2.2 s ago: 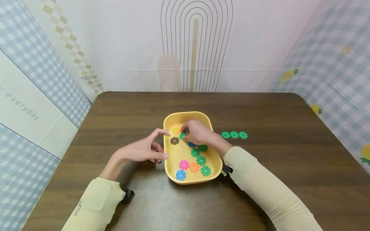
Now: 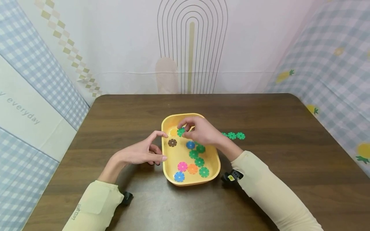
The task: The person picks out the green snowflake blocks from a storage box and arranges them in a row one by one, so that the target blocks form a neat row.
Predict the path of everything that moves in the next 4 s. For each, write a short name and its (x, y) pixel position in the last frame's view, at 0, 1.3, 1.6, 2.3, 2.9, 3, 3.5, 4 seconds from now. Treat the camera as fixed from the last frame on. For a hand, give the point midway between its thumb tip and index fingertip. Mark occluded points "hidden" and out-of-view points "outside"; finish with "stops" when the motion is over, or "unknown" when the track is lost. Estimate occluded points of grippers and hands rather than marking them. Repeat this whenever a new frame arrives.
green snowflake block: (181, 132) (206, 129) (216, 127) (236, 125) (246, 127) (247, 128) (250, 131) (251, 133)
right hand: (182, 133) (207, 129) (217, 127) (236, 125) (247, 127) (248, 128) (251, 130) (252, 132)

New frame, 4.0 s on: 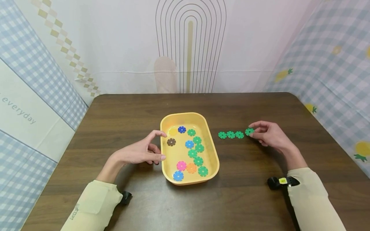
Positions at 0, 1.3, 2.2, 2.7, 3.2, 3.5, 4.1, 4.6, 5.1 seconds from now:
right hand: (251, 131) (251, 134) (241, 125) (211, 125) (199, 141) (193, 148) (193, 155) stops

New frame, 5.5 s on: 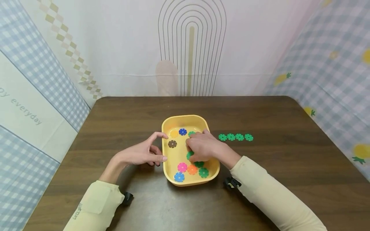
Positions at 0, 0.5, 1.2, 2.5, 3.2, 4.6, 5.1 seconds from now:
green snowflake block: (190, 155) (189, 154) (186, 147) (197, 136) (208, 133) (232, 133) (239, 132)
right hand: (191, 157) (189, 155) (186, 147) (197, 136) (209, 132) (235, 133) (241, 132)

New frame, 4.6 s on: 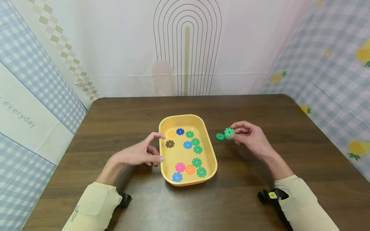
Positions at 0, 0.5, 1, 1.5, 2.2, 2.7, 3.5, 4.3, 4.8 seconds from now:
green snowflake block: (230, 132) (236, 131) (245, 127) (253, 126) (257, 132) (256, 135) stops
right hand: (232, 132) (238, 131) (246, 128) (255, 126) (259, 132) (257, 134) (257, 134) (253, 130) (222, 130)

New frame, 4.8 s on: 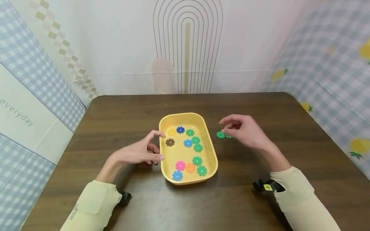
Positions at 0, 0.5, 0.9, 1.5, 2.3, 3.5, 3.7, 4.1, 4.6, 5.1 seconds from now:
green snowflake block: (197, 161) (197, 161) (197, 161) (197, 161) (197, 159) (199, 158) (200, 157) (201, 154) (202, 146) (205, 142)
right hand: (223, 129) (204, 147) (199, 156) (197, 160) (198, 161) (200, 157) (200, 155) (201, 154) (204, 147) (207, 142)

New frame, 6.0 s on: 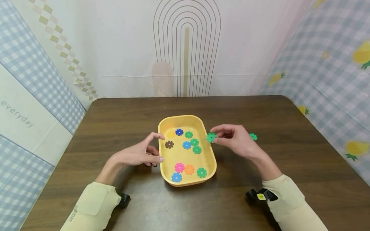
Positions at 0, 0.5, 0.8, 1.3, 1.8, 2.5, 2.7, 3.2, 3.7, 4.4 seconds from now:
green snowflake block: (212, 137) (218, 134) (224, 130) (234, 128) (243, 127) (259, 126) (261, 127) (263, 130) (263, 132) (263, 134)
right hand: (214, 136) (220, 133) (226, 130) (235, 127) (246, 126) (260, 126) (262, 126) (264, 129) stops

